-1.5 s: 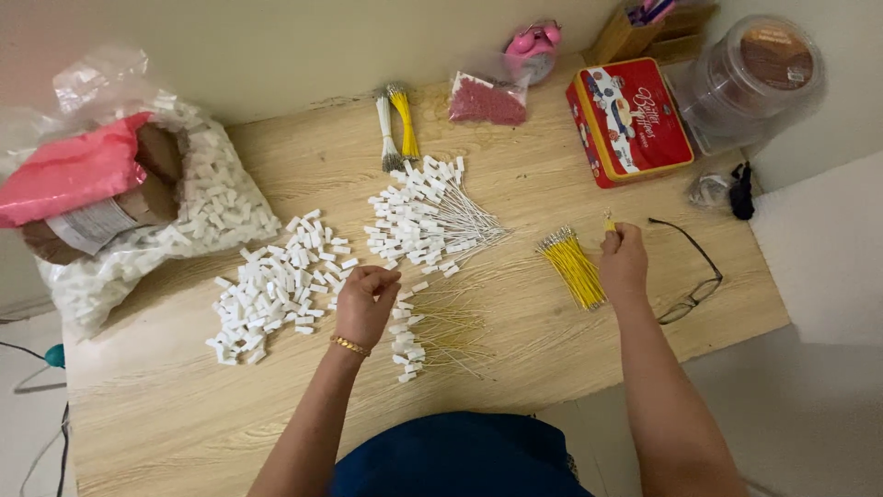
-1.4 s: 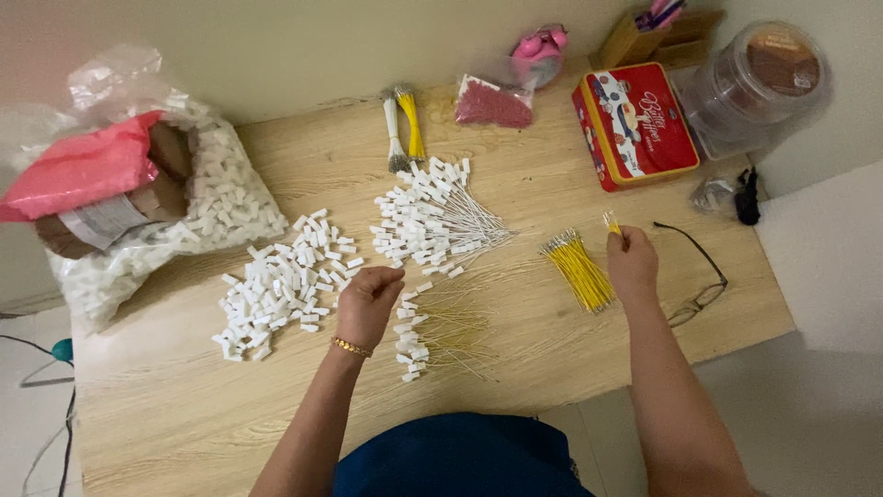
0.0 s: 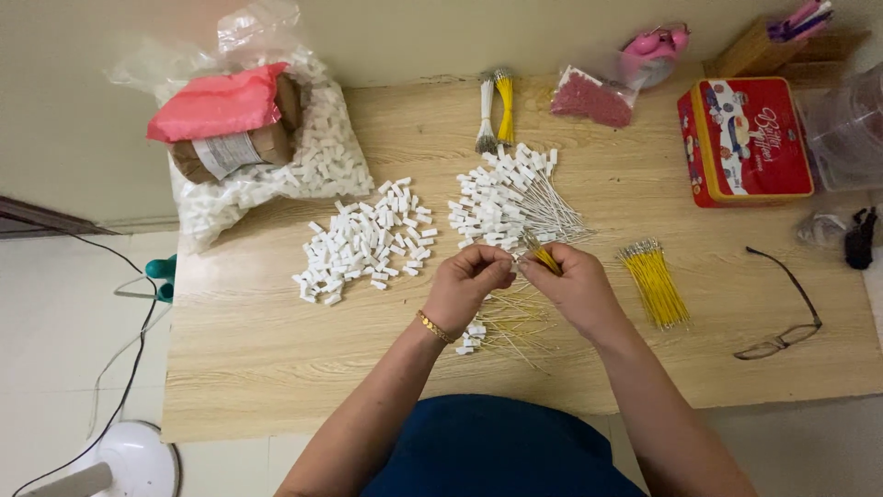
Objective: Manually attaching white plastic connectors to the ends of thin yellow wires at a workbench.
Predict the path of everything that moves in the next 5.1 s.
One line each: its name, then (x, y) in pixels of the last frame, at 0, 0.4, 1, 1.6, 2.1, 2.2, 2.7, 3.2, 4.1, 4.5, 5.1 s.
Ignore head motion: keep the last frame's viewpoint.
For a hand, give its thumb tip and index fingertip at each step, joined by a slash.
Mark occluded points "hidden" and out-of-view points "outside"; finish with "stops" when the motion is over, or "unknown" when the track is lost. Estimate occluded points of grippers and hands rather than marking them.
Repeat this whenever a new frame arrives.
small bunch of yellow wires: (545, 258) (550, 261) (554, 264) (542, 264) (516, 279) (528, 269) (593, 254) (602, 270) (520, 298) (521, 278) (530, 275)
white connector with wire: (512, 260) (514, 264) (508, 264) (512, 270) (497, 285) hidden hidden hidden hidden hidden hidden
white connector with wire: hidden hidden hidden hidden (500, 265) (500, 265) (495, 267) (477, 271) (440, 278) (480, 278) (485, 279)
left hand: (507, 265)/(509, 259) (508, 263)/(509, 256) (500, 260)/(504, 253) (501, 263)/(505, 259) (496, 284)/(495, 280) (500, 293)/(497, 286) (494, 275)/(488, 263) (496, 270)/(503, 265) (443, 283)/(438, 270) (486, 282)/(486, 268) (488, 285)/(487, 270)
right hand: (523, 269)/(526, 266) (526, 273)/(531, 272) (531, 275)/(537, 269) (534, 278)/(537, 276) (510, 291)/(515, 286) (529, 279)/(530, 289) (587, 252)/(586, 258) (600, 248)/(600, 255) (515, 308)/(522, 306) (508, 292)/(508, 291) (511, 287)/(519, 285)

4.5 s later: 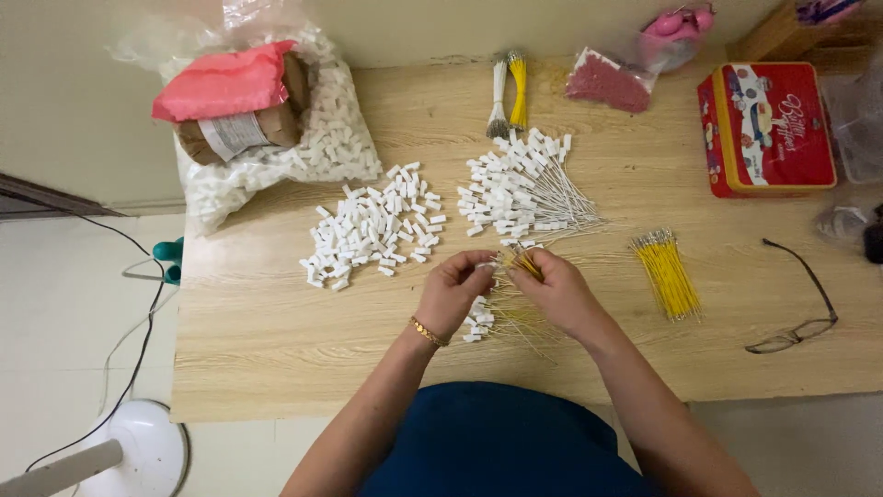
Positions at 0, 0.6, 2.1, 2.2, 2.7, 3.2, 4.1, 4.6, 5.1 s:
small bunch of yellow wires: (528, 265) (538, 263) (559, 259) (603, 243) (601, 246) (571, 244) (555, 256) (547, 255) (533, 261)
white connector with wire: (486, 265) (491, 266) (494, 286) (491, 285) hidden hidden hidden hidden hidden
white connector with wire: hidden hidden (540, 244) (540, 244) (546, 243) (554, 231) (511, 256) stops
left hand: (492, 270)/(492, 254) (494, 273)/(494, 257) (496, 292)/(500, 281) (493, 289)/(498, 283) (540, 255)/(534, 245) (541, 245)/(544, 237) (513, 262)/(515, 247) (513, 265)/(516, 252) (508, 268)/(508, 258)
right hand: (515, 279)/(515, 278) (518, 275)/(526, 273) (552, 260)/(546, 275) (591, 244)/(579, 254) (587, 249)/(587, 250) (566, 250)/(562, 252) (539, 265)/(547, 263) (536, 268)/(539, 263) (525, 271)/(528, 269)

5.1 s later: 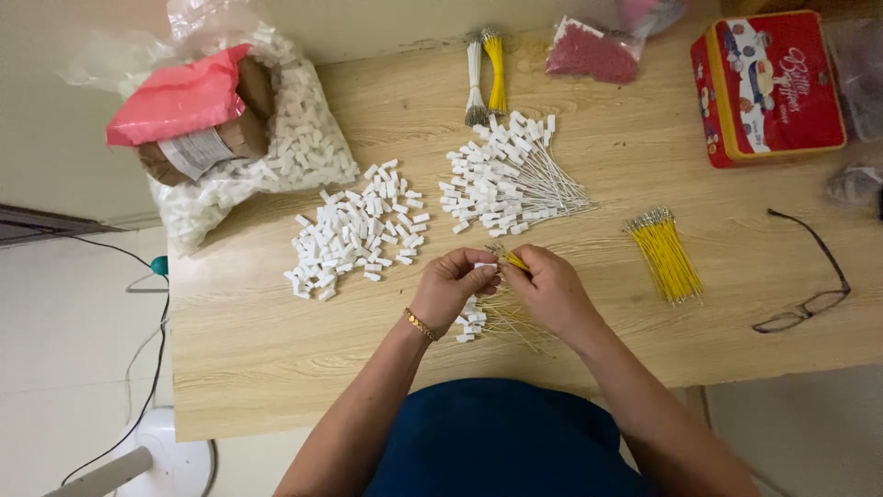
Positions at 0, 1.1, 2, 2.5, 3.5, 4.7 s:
small bunch of yellow wires: (515, 261) (595, 231) (542, 252) (545, 248) (532, 251) (508, 267)
white connector with wire: hidden hidden (496, 252) (495, 251) (496, 257) (486, 274)
left hand: (490, 269)/(491, 259) (519, 230)/(516, 225) (492, 255)/(496, 243) (485, 252)/(492, 240) (491, 256)/(496, 246) (485, 273)/(486, 266)
right hand: (506, 273)/(510, 270) (574, 237)/(576, 237) (522, 260)/(526, 255) (523, 259)/(523, 253) (519, 263)/(521, 258) (501, 278)/(506, 274)

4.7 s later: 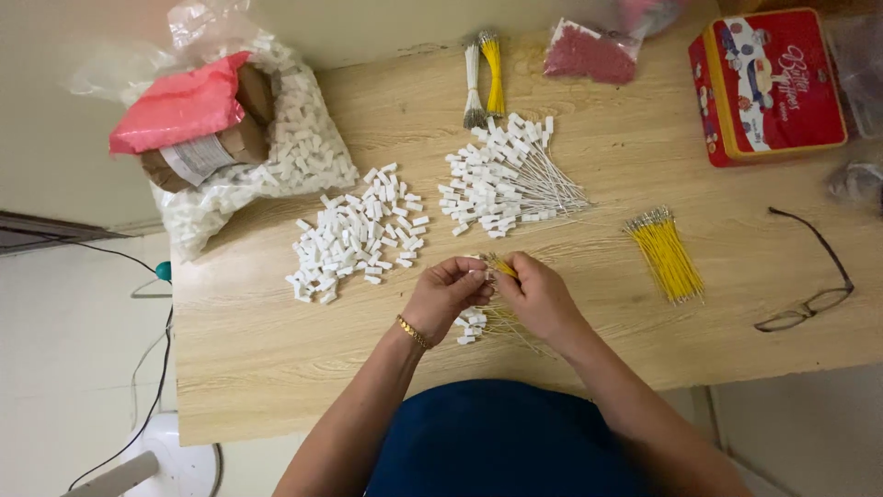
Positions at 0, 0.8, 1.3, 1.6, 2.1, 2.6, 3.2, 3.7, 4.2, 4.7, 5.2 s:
small bunch of yellow wires: (504, 268) (592, 224) (552, 247) (529, 248) (524, 254) (526, 251) (534, 249) (533, 250) (528, 253) (522, 251) (555, 232)
white connector with wire: hidden hidden (493, 236) (498, 248) (494, 257) (494, 251) (488, 253) (489, 252) (492, 258) (495, 258) (479, 265)
left hand: (481, 274)/(482, 267) (486, 265)/(481, 260) (497, 243)/(493, 233) (499, 254)/(499, 245) (496, 262)/(495, 258) (493, 255)/(494, 257) (478, 246)/(484, 242) (476, 245)/(482, 241) (482, 252)/(485, 248) (488, 252)/(488, 249) (485, 274)/(481, 268)
right hand: (496, 278)/(501, 274) (588, 222)/(581, 225) (533, 252)/(534, 249) (516, 260)/(517, 260) (509, 267)/(508, 267) (502, 266)/(506, 261) (516, 263)/(518, 262) (514, 263)/(517, 268) (510, 268)/(516, 276) (509, 268)/(517, 273) (538, 237)/(536, 245)

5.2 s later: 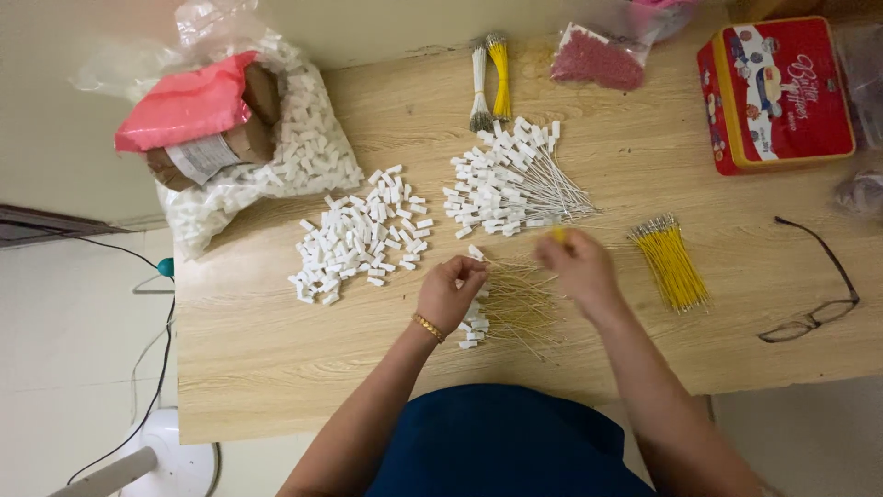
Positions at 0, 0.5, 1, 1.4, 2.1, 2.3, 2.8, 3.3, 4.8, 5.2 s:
small bunch of yellow wires: (559, 237) (598, 233) (601, 238) (606, 229) (593, 238) (593, 239) (588, 246) (542, 252) stops
white connector with wire: hidden hidden hidden hidden hidden hidden (509, 236) (499, 253) stops
left hand: (487, 278)/(483, 272) (511, 233)/(504, 226) (514, 252)/(519, 245) (510, 240)/(503, 236) (510, 238)/(500, 229) (508, 236)/(500, 230) (510, 245)/(501, 233) (491, 249)/(497, 241) (487, 239)/(498, 237) (487, 239)/(496, 238)
right hand: (541, 242)/(540, 250) (584, 227)/(579, 220) (595, 220)/(591, 214) (590, 223)/(590, 226) (570, 241)/(571, 238) (570, 244)/(572, 241) (566, 249)/(566, 249) (528, 262)/(534, 250) stops

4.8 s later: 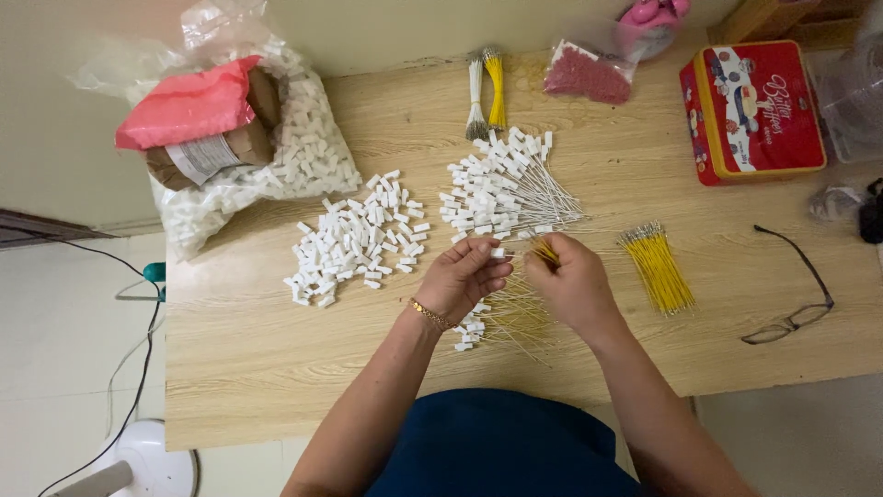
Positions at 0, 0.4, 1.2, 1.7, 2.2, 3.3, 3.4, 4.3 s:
small bunch of yellow wires: (544, 251) (543, 255) (528, 263) hidden hidden hidden hidden hidden
pile of connectors with yellow and white wires: (494, 316) (494, 316) (494, 316) (494, 316) (484, 296) (445, 307) (451, 306) (542, 310)
left hand: (483, 243)/(494, 242) (483, 243)/(492, 243) (496, 259)/(496, 258) (488, 290)/(486, 282) (486, 342)/(496, 287) (450, 320)/(454, 311) (463, 323)/(457, 316) (551, 325)/(551, 321)
right hand: (529, 265)/(531, 264) (528, 263)/(533, 258) (518, 276)/(524, 267) (543, 245)/(531, 246) (511, 277)/(500, 264) (472, 318)/(482, 295) (458, 341)/(469, 299) (618, 354)/(645, 322)

